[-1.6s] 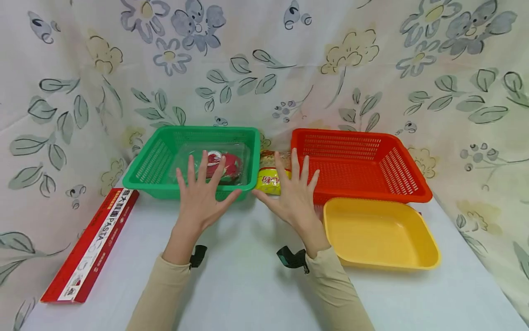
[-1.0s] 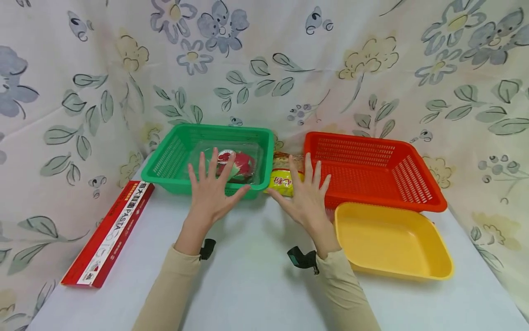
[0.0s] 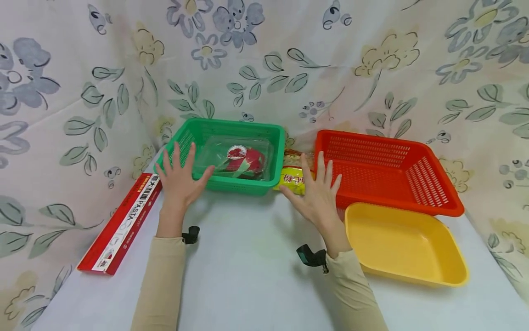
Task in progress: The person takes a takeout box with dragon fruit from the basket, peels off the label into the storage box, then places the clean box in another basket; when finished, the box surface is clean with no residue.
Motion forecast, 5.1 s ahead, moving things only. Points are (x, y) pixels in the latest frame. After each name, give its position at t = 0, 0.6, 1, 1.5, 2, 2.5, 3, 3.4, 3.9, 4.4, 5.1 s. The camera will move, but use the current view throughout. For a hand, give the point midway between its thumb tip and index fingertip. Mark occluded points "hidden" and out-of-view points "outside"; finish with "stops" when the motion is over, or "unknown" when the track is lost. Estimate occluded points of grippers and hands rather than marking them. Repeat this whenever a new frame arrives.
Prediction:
clear takeout box with dragon fruit: (236, 157) (236, 157) (236, 157) (236, 157) (236, 157) (236, 157) (236, 157) (230, 157) (228, 156) (230, 150) (239, 132)
red and white fruit label sticker: (237, 153) (237, 153) (237, 153) (237, 153) (237, 153) (237, 153) (237, 153) (230, 151) (228, 150) (232, 141) (244, 120)
left hand: (200, 154) (175, 154) (177, 156) stops

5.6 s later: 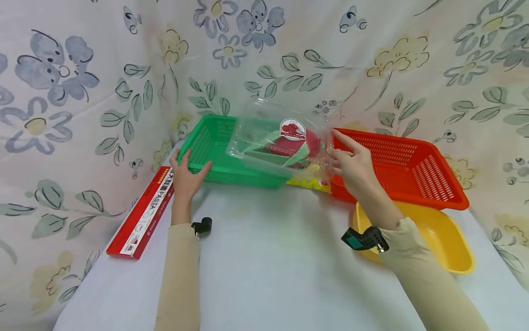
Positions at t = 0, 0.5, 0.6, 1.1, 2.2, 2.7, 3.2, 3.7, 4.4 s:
clear takeout box with dragon fruit: (282, 142) (304, 171) (305, 175) (309, 198) (302, 221) stops
red and white fruit label sticker: (293, 131) (314, 161) (313, 168) (317, 189) (306, 212) stops
right hand: (332, 137) (357, 166) (356, 172) (359, 194) (347, 217) (346, 218) (345, 220) (328, 209) (317, 209)

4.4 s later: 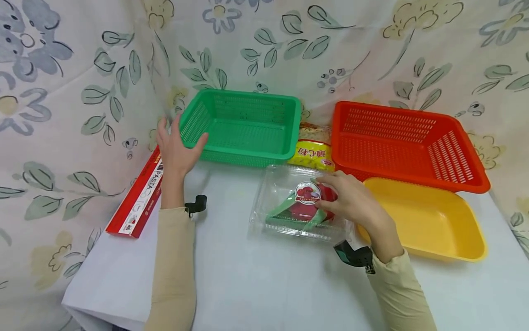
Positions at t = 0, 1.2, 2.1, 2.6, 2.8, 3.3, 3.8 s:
left hand: (192, 122) (279, 183) (283, 192) stops

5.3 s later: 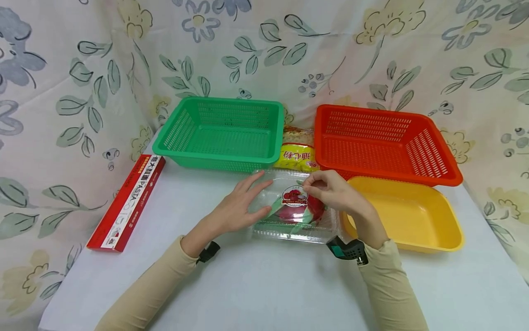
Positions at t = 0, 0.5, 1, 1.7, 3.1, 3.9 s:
red and white fruit label sticker: (295, 196) (308, 188) (332, 183) (352, 182) (370, 195) (366, 202)
right hand: (305, 191) (319, 183) (345, 178) (366, 177) (382, 190) (378, 198)

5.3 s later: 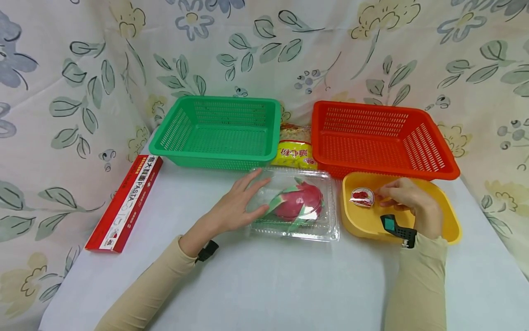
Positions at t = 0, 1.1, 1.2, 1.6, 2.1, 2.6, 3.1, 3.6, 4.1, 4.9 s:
right hand: (375, 194) (392, 172) (399, 167) (419, 162) (417, 164) (417, 167) stops

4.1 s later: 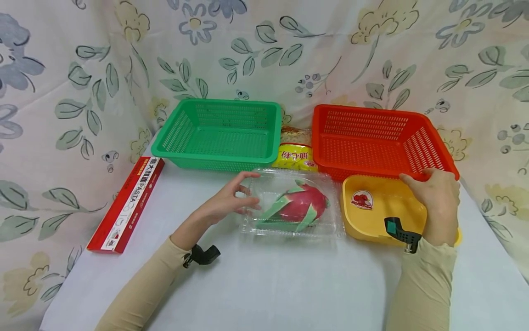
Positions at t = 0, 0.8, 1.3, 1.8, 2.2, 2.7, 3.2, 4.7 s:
clear takeout box with dragon fruit: (292, 204) (292, 205) (290, 196) (305, 175) (325, 153) (356, 133) (369, 127) (379, 149)
left hand: (258, 188) (259, 187) (254, 177) (264, 153) (282, 132) (312, 111) (335, 105) (351, 134)

